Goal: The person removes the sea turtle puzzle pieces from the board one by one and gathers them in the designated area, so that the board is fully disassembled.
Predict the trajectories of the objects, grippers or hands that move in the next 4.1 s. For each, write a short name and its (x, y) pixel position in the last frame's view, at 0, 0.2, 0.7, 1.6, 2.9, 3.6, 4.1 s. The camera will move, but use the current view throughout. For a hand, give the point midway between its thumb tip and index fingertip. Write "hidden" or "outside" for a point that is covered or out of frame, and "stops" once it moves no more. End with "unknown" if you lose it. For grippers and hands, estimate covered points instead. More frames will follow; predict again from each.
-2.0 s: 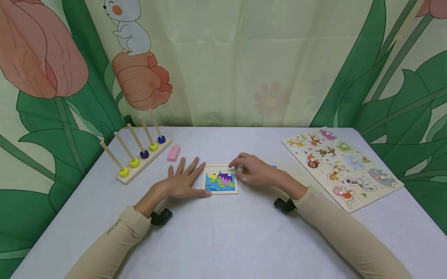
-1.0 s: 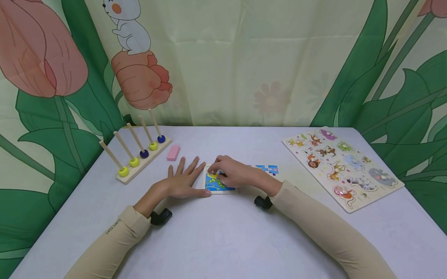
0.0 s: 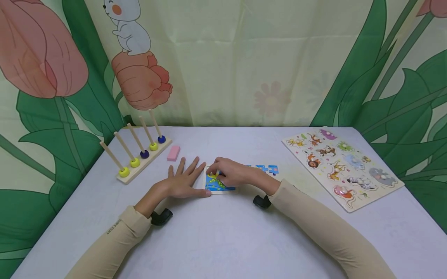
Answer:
blue and yellow puzzle piece with turtle chin: (211, 177) (211, 177) (211, 177) (212, 176) (224, 177) (247, 180) (248, 180)
right hand: (214, 177) (214, 177) (213, 178) (212, 179) (229, 179) (248, 182) (250, 183)

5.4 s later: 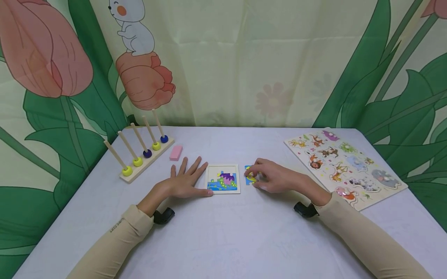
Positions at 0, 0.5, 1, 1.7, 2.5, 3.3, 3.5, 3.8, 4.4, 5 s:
right hand: (252, 182) (240, 179) (229, 177) (227, 177) (226, 176) (224, 178) (224, 178) (224, 177) (224, 177) (233, 177)

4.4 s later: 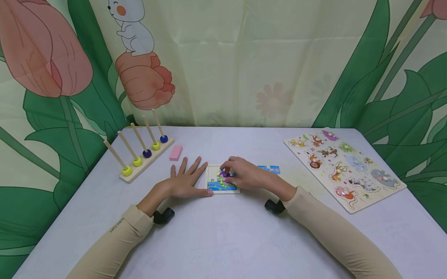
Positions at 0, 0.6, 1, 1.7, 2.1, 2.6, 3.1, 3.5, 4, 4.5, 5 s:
purple, pink and yellow turtle body puzzle piece: (225, 175) (230, 175) (242, 176) (260, 178) stops
right hand: (224, 177) (233, 177) (245, 177) (265, 179) (268, 180) (268, 181) (268, 181) (263, 180) (247, 181) (235, 180) (231, 180)

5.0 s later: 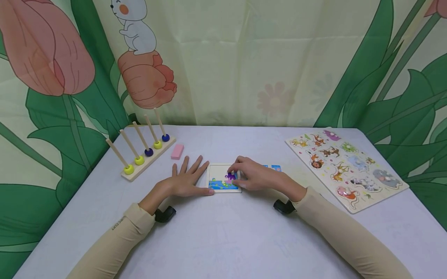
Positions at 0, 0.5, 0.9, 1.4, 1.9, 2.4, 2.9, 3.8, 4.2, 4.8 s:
purple and blue turtle shell puzzle piece: (232, 177) (232, 176) (232, 176) (232, 177) (232, 176) (232, 177) (234, 175) (262, 173) (272, 176) (278, 178)
right hand: (232, 179) (232, 180) (233, 180) (232, 179) (233, 178) (233, 178) (235, 177) (262, 175) (274, 178) (280, 181)

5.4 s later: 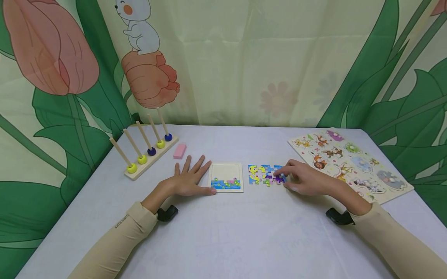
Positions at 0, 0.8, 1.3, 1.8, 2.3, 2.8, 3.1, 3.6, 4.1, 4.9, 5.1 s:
right hand: (283, 182) (282, 182) (275, 180) (261, 178) (245, 179) (230, 181) (223, 182) stops

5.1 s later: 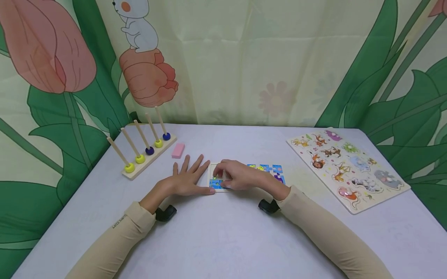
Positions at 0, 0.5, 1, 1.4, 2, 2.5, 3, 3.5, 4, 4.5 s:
blue water corner puzzle piece: (215, 184) (215, 183) (215, 183) (215, 183) (219, 182) (234, 183) (248, 186) (254, 190) stops
right hand: (220, 182) (219, 183) (218, 184) (218, 184) (224, 183) (238, 185) (252, 187) (259, 192) stops

